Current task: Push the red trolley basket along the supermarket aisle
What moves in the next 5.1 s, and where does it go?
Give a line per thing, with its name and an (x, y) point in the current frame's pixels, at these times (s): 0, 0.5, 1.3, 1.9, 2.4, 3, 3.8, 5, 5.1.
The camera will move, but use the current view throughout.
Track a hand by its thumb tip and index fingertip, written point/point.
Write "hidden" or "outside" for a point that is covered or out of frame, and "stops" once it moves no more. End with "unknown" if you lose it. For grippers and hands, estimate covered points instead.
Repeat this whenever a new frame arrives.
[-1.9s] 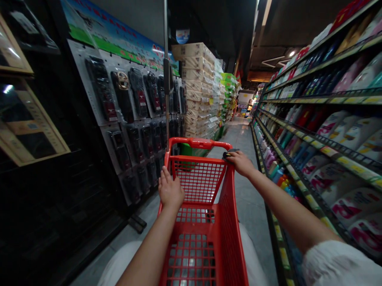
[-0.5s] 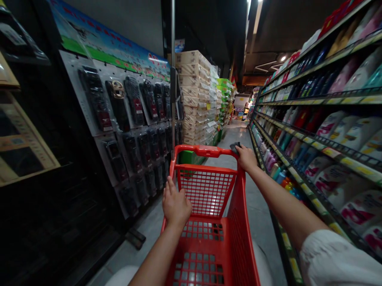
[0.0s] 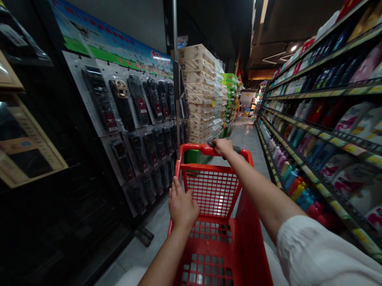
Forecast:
dark grey and yellow cleaning cloth: (218, 145) (217, 145) (235, 150) (246, 160) (234, 154) (196, 162) (182, 172) (205, 149) (203, 149)
left hand: (192, 202)/(191, 197) (189, 200)/(190, 197) (189, 201)/(189, 197) (189, 200)/(189, 196) (190, 199)/(190, 193) (188, 198)/(186, 185) (182, 196)/(176, 181) stops
right hand: (215, 146)/(212, 145) (224, 151)/(213, 145) (238, 160)/(227, 155) (247, 167)/(247, 170) (242, 164)/(232, 160) (188, 171)/(182, 166) (181, 178)/(173, 173) (193, 148)/(189, 147) (188, 148)/(184, 147)

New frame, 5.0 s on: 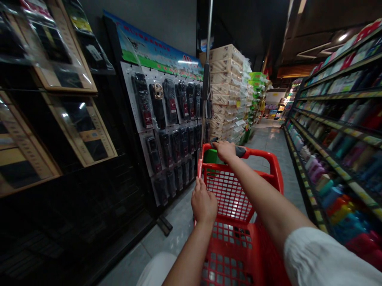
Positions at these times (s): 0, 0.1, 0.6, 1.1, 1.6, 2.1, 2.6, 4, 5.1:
dark grey and yellow cleaning cloth: (230, 149) (228, 148) (207, 151) (233, 149) (226, 145) (220, 161) (257, 169) (230, 180) (199, 175)
left hand: (206, 193)/(201, 178) (206, 193)/(201, 178) (206, 192)/(201, 178) (206, 192)/(201, 178) (207, 193)/(200, 178) (206, 192)/(201, 177) (206, 190)/(201, 176) (203, 194)/(201, 178) (189, 185)/(192, 178)
right hand: (218, 147)/(213, 145) (213, 146)/(208, 144) (210, 157)/(199, 151) (226, 152)/(222, 150) (211, 150)/(211, 152) (207, 164)/(204, 161) (246, 170)/(239, 164) (229, 193)/(226, 176) (206, 184)/(194, 175)

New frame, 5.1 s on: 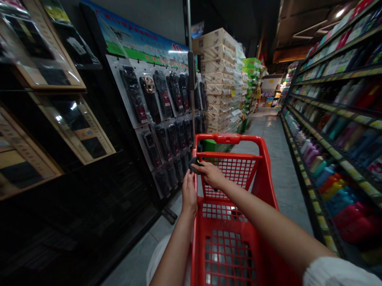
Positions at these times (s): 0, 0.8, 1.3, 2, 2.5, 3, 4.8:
red plastic shopping trolley: (230, 207) (231, 209) (229, 208) (229, 204) (230, 205) (232, 207) (228, 214)
dark grey and yellow cleaning cloth: (196, 165) (195, 173) (213, 192) (198, 169) (198, 174) (199, 189) (199, 202)
left hand: (187, 175)/(190, 168) (175, 178)/(189, 170) (182, 167)/(192, 164) (195, 173)/(193, 163) stops
right hand: (204, 173)/(191, 165) (204, 183)/(191, 174) (210, 190)/(201, 178) (195, 177)/(194, 162) (196, 186)/(195, 170) (197, 195)/(195, 183) (196, 209)/(193, 187)

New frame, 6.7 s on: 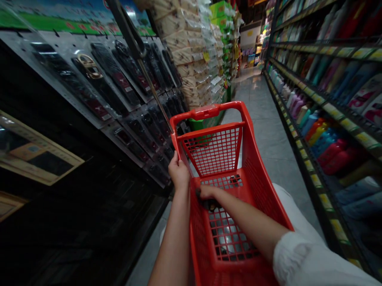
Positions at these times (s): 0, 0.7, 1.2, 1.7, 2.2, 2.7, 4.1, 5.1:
dark grey and yellow cleaning cloth: (206, 200) (209, 134) (220, 129) (235, 129) (231, 155) (227, 137) (197, 145) (220, 144)
right hand: (201, 198)/(197, 197) (204, 143)/(197, 131) (217, 138)/(209, 128) (232, 143)/(233, 125) (231, 164)/(229, 150) (219, 145)/(223, 132) (194, 155)/(192, 156) (221, 154)/(215, 151)

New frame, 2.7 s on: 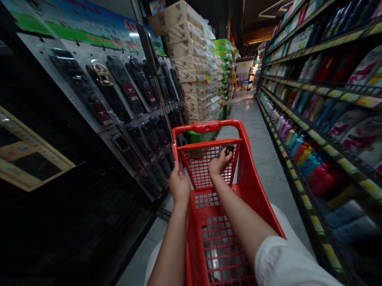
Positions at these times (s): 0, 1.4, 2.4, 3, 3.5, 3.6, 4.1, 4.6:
dark grey and yellow cleaning cloth: (226, 153) (196, 158) (219, 158) (223, 161) (213, 168) (213, 169) (206, 158) (196, 179)
right hand: (218, 160)/(223, 147) (193, 168)/(190, 169) (219, 168)/(214, 165) (219, 168)/(224, 155) (215, 175)/(212, 163) (214, 177)/(209, 166) (206, 169)/(199, 157) (201, 186)/(194, 178)

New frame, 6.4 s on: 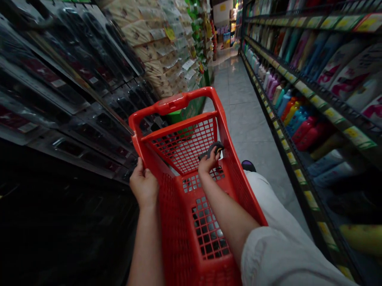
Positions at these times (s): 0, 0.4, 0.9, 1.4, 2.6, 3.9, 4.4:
red plastic shopping trolley: (196, 183) (197, 184) (198, 184) (195, 184) (189, 189) (190, 188) (184, 191)
dark grey and yellow cleaning cloth: (212, 151) (207, 150) (199, 148) (192, 157) (168, 174) (199, 171) (189, 176)
left hand: (148, 169)/(142, 155) (149, 170)/(143, 155) (149, 169)/(142, 155) (145, 173)/(140, 158) (138, 184)/(131, 169) (141, 176)/(133, 163) (132, 183)/(126, 168)

